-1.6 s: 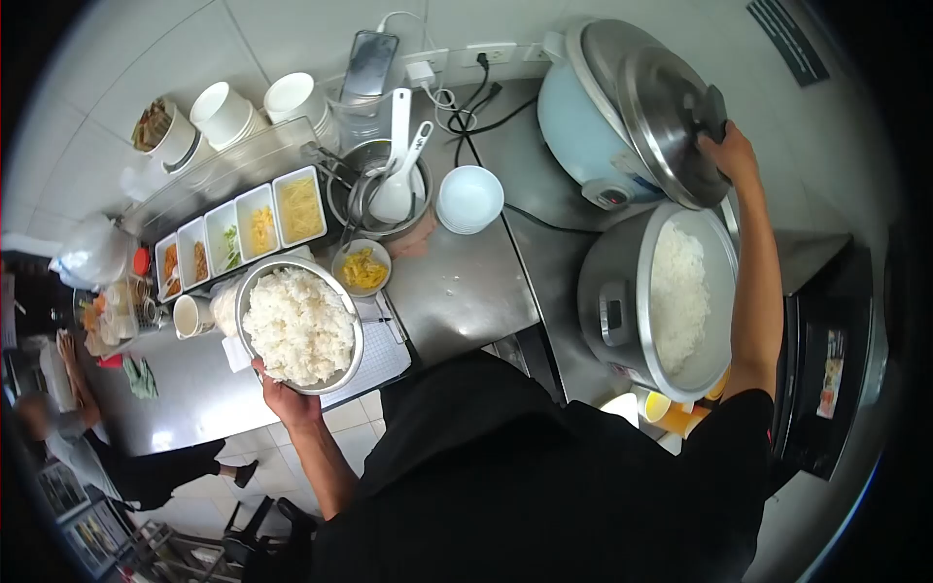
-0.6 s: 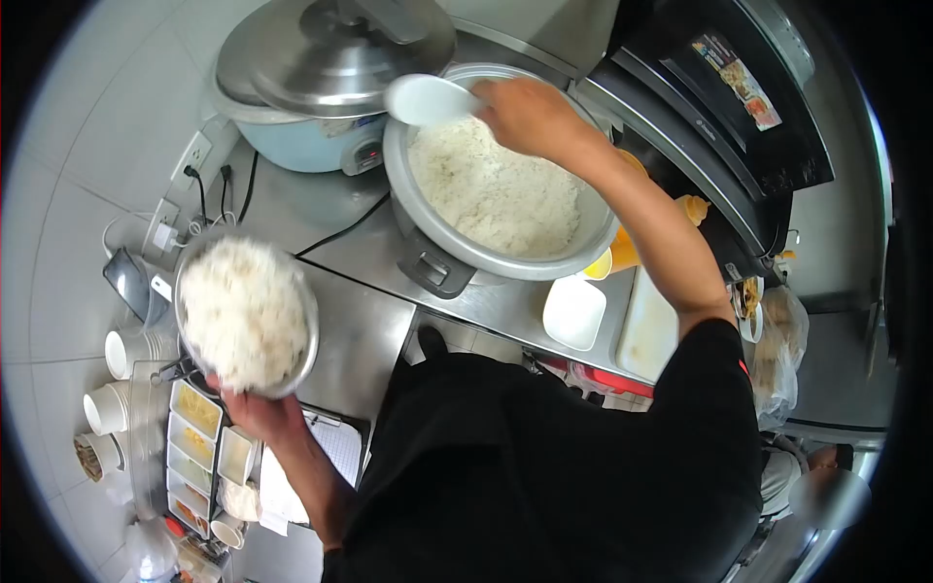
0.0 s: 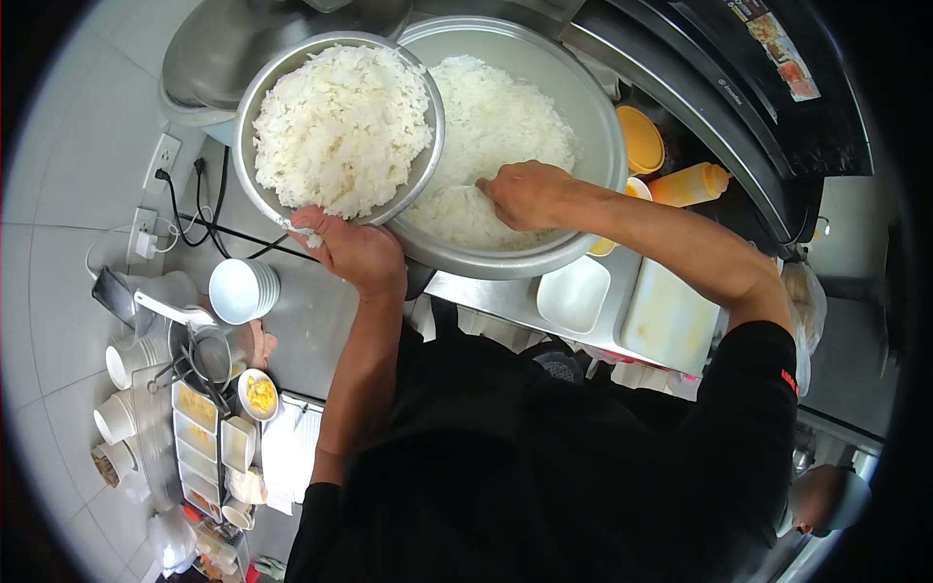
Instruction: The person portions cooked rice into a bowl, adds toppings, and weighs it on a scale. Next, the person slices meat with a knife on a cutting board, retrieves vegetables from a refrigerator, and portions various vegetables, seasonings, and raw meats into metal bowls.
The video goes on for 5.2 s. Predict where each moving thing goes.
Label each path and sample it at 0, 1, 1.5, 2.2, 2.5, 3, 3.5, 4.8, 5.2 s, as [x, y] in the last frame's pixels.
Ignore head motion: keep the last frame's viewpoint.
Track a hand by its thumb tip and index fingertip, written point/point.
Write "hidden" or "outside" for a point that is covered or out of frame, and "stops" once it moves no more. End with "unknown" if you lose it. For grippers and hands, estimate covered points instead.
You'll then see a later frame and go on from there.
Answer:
metal bowl of white rice: [340, 131] [440, 120] [411, 127] [435, 136] [471, 135] [456, 149] [272, 408] [267, 490] [360, 552]
steel rice cooker lid with gray handle: [241, 44] [241, 44] [241, 44] [241, 44] [241, 44] [241, 44] [241, 44] [475, 148] [459, 281]
short white rice paddle: [459, 201] [475, 94] [519, 146] [549, 70] [536, 81] [485, 81] [215, 312] [210, 344] [210, 344]
left hand: [291, 217]/[297, 182] [386, 136]/[403, 116] [331, 142]/[360, 126] [358, 149]/[377, 132] [400, 141]/[428, 131] [376, 170]/[376, 145] [263, 452]/[252, 429] [273, 529]/[262, 507] [374, 581]/[359, 568]
right hand: [513, 201]/[508, 199] [536, 175]/[520, 117] [576, 163]/[564, 151] [604, 130]/[583, 111] [611, 154]/[577, 105] [599, 132]/[565, 98] [227, 309]/[221, 310] [542, 117]/[533, 48] [401, 356]/[393, 337]

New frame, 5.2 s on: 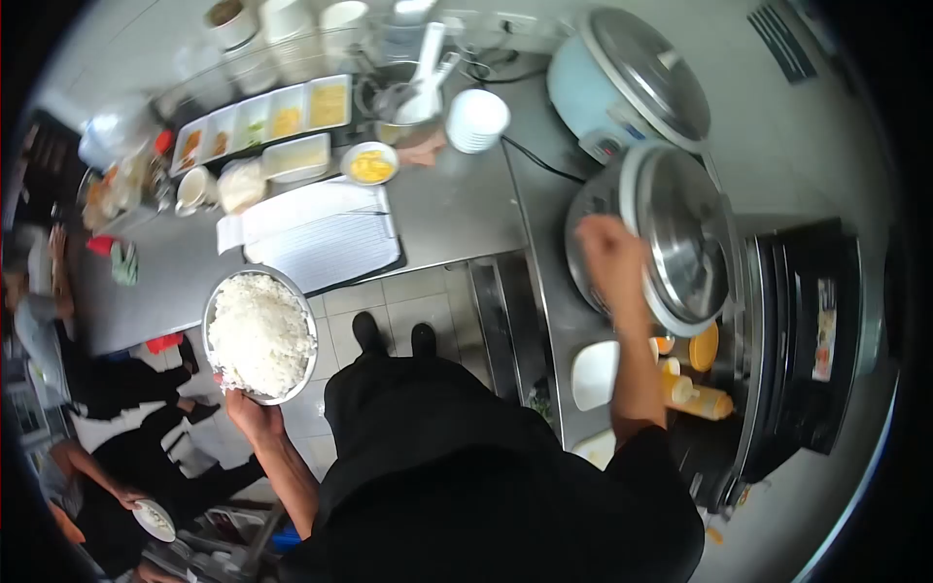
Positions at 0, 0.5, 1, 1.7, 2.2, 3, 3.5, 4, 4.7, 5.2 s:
metal bowl of white rice: [259, 334] [198, 446] [178, 486] [121, 504] [81, 480] [39, 404] [36, 419] hidden hidden hidden
left hand: [228, 368]/[232, 343] [202, 478]/[200, 466] [193, 512]/[190, 506] [130, 524]/[129, 517] [75, 502]/[78, 500] unknown
right hand: [598, 239]/[603, 229] [230, 380]/[225, 372] [161, 408]/[158, 404] [100, 478]/[107, 481] [75, 467]/[76, 469] [38, 398]/[38, 399] [34, 412]/[34, 413] unknown

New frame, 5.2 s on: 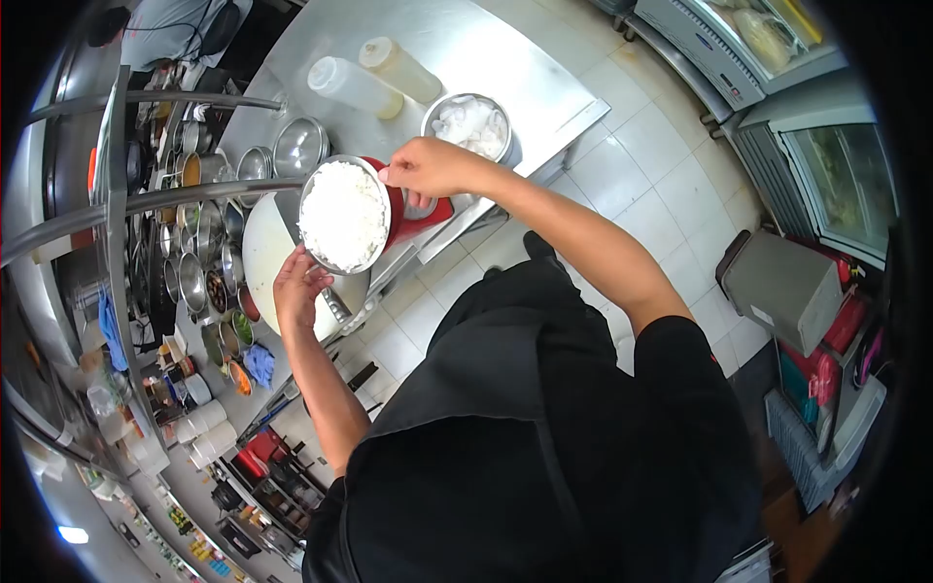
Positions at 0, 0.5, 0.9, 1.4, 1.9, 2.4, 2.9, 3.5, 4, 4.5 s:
metal bowl of white rice: [344, 216] [349, 195] [429, 324] [583, 558] outside outside outside outside outside outside
left hand: [303, 256]/[305, 247] [309, 237]/[312, 234] [441, 354]/[446, 326] [566, 566]/[578, 559] outside outside outside outside outside outside
right hand: [384, 178]/[402, 188] [550, 301]/[546, 299] [598, 536]/[600, 531] outside outside outside outside outside outside outside

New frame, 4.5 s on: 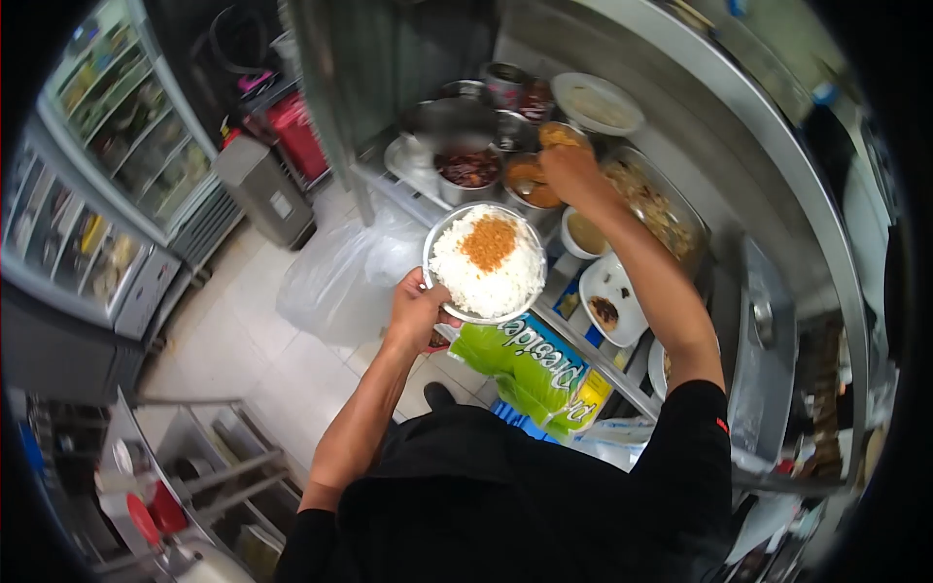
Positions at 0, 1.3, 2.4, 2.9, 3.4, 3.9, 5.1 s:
metal bowl of white rice: [485, 262] [85, 517] [134, 534] stops
left hand: [450, 288]/[452, 274] outside [378, 575]/[379, 561] [405, 560]/[406, 549] [389, 529]/[390, 519] [384, 533]/[385, 523] outside
right hand: [553, 169]/[554, 168] [86, 515]/[90, 515] [126, 535]/[129, 535] [88, 513]/[91, 513] [172, 456]/[171, 451] [240, 429]/[240, 431] [338, 582]/[341, 580]

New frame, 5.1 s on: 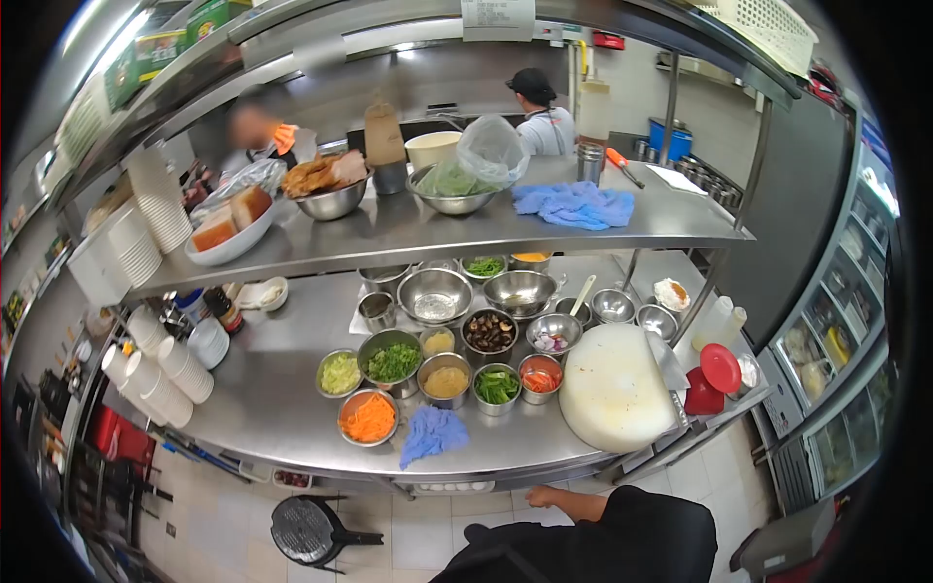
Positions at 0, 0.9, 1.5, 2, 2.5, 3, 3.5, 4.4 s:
left hand: [412, 548]/[415, 546] [326, 543]/[331, 546] outside outside [287, 495]/[289, 496] [300, 440]/[306, 443] [298, 455]/[300, 454] [521, 454]/[527, 432]
right hand: [531, 503]/[524, 500] outside outside outside outside/[494, 577] [428, 578]/[436, 574] [433, 569]/[439, 563] [643, 468]/[643, 462]

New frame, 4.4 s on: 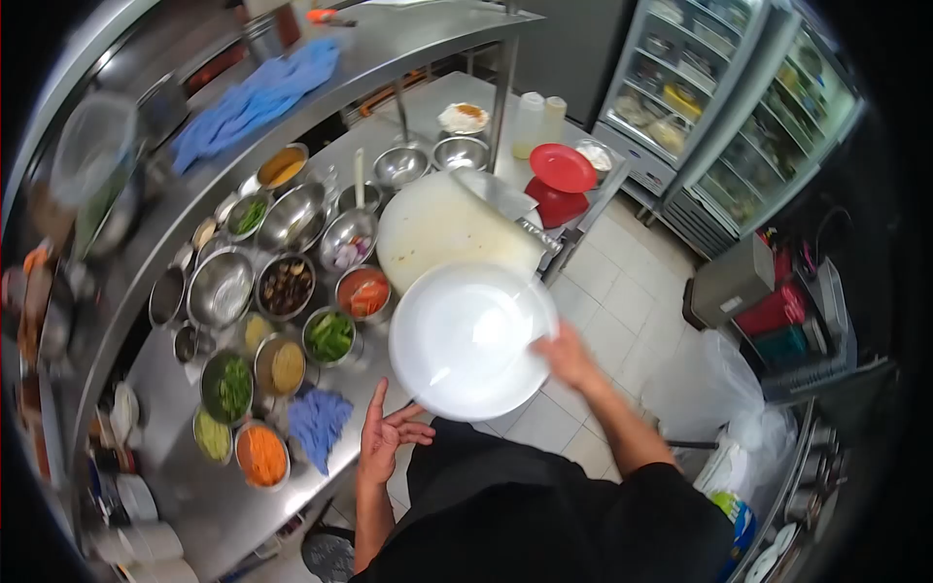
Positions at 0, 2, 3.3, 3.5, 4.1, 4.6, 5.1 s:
large white plate: [474, 341] [501, 105] stops

